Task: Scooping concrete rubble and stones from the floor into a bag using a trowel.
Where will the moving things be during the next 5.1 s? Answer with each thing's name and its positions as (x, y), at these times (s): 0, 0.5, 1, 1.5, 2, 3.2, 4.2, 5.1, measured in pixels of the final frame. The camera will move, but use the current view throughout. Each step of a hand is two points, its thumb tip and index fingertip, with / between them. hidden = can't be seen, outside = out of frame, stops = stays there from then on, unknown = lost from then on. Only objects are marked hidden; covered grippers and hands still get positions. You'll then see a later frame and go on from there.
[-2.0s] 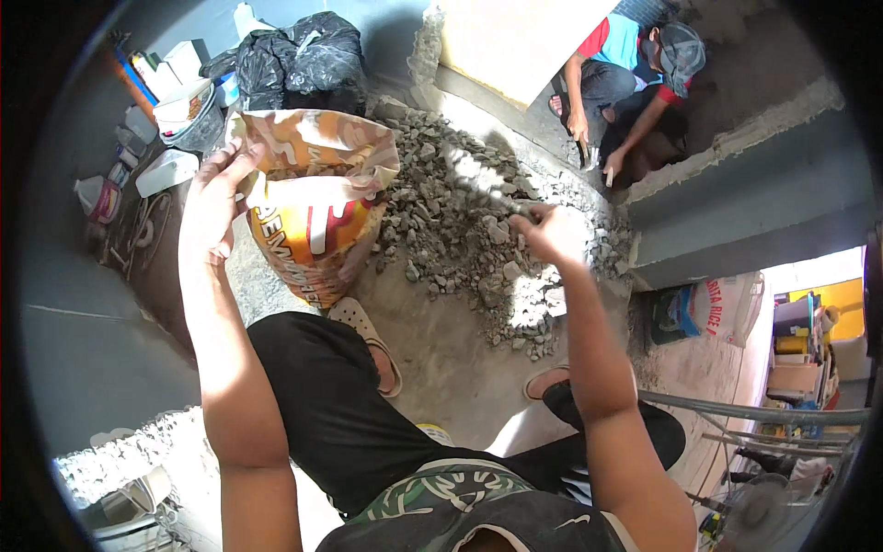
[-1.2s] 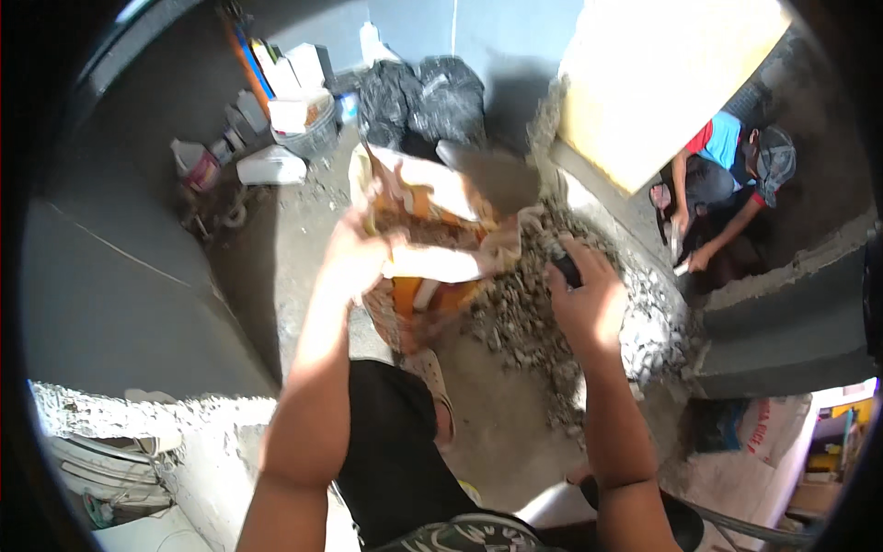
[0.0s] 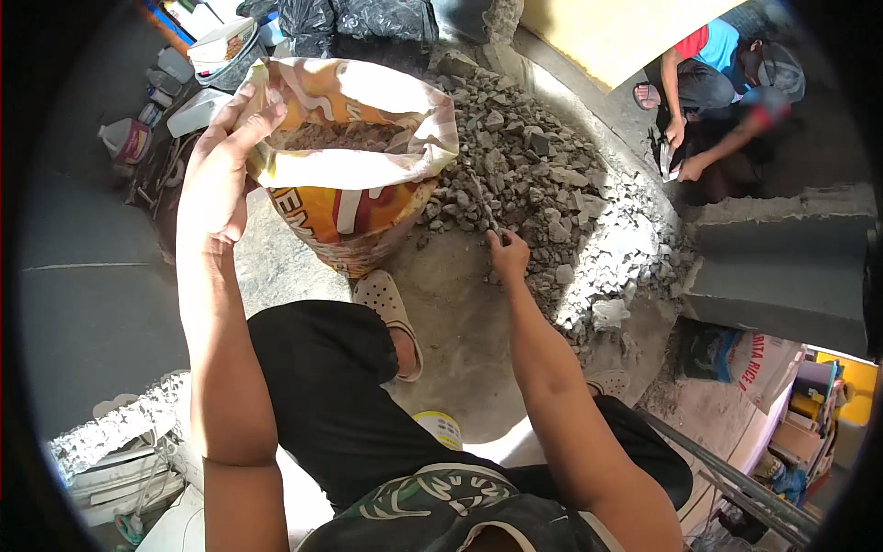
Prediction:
metal trowel with black handle: (484, 207) (523, 159) (402, 101) (457, 295) (458, 199) (400, 92) (460, 320) (506, 243)
orange and white printed sack: (353, 166) (340, 178) (342, 189) (341, 184) (353, 166) (345, 183) (341, 168) (344, 173)
left hand: (276, 101)/(258, 87) (284, 102)/(265, 86) (294, 110)/(268, 85) (266, 107)/(257, 90) (264, 113)/(252, 95) (300, 124)/(269, 92) (221, 120)/(231, 100) (241, 107)/(249, 92)
right hand: (490, 227)/(505, 226) (549, 195)/(560, 192) (467, 169)/(485, 130) (489, 325)/(498, 316) (464, 208)/(478, 209) (484, 145)/(500, 111) (472, 353)/(483, 356) (509, 258)/(520, 266)

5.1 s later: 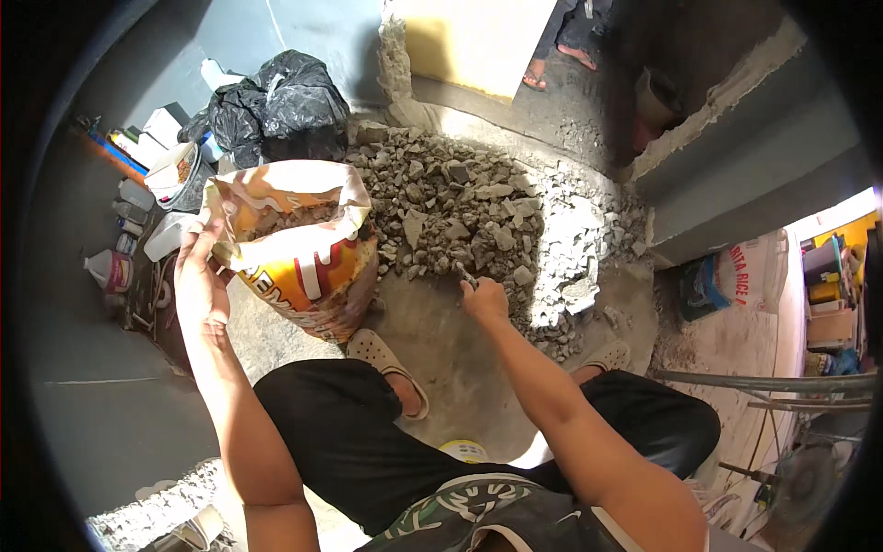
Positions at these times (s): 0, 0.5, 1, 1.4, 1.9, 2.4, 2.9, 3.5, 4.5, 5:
metal trowel with black handle: (459, 268) (435, 165) (329, 163) (443, 308) (436, 246) (430, 238) (415, 138) (409, 209) (440, 262) (514, 418)
left hand: (209, 218)/(211, 207) (222, 215)/(218, 203) (237, 218)/(229, 198) (210, 216)/(213, 203) (218, 218)/(215, 208) (218, 214)/(216, 205) (228, 211)/(224, 197) (227, 218)/(207, 210) (216, 211)/(220, 201) (199, 205)/(207, 200)
right hand: (466, 279)/(480, 283) (477, 197)/(497, 193) (380, 218)/(389, 189) (473, 331)/(485, 325) (441, 260)/(454, 260) (446, 251)/(456, 249) (457, 166)/(468, 168) (427, 242)/(435, 218) (455, 269)/(467, 278) (531, 417)/(542, 412)

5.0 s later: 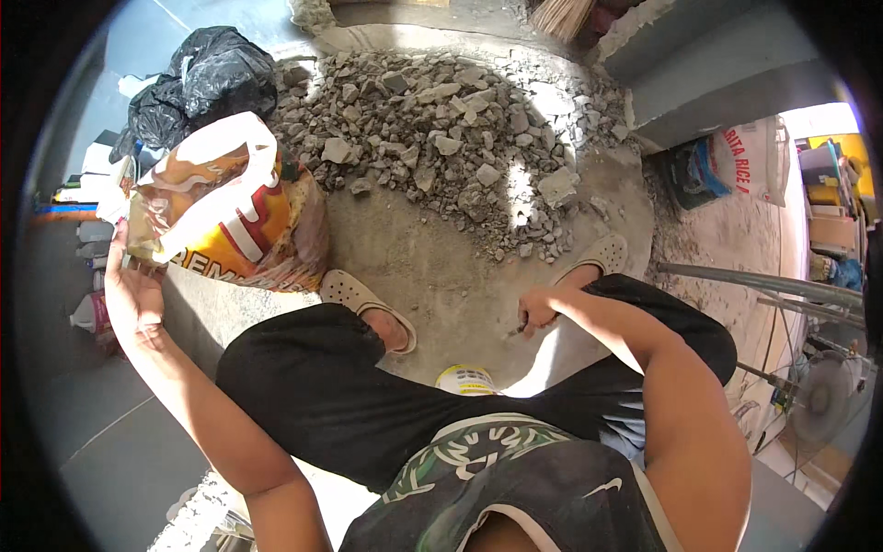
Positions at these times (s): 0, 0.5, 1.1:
metal trowel with black handle: (505, 335) (475, 245) (452, 249)
orange and white printed sack: (223, 207) (218, 217) (213, 225)
right hand: (522, 332)/(534, 324) (503, 246)/(512, 245) (482, 247)/(497, 248)

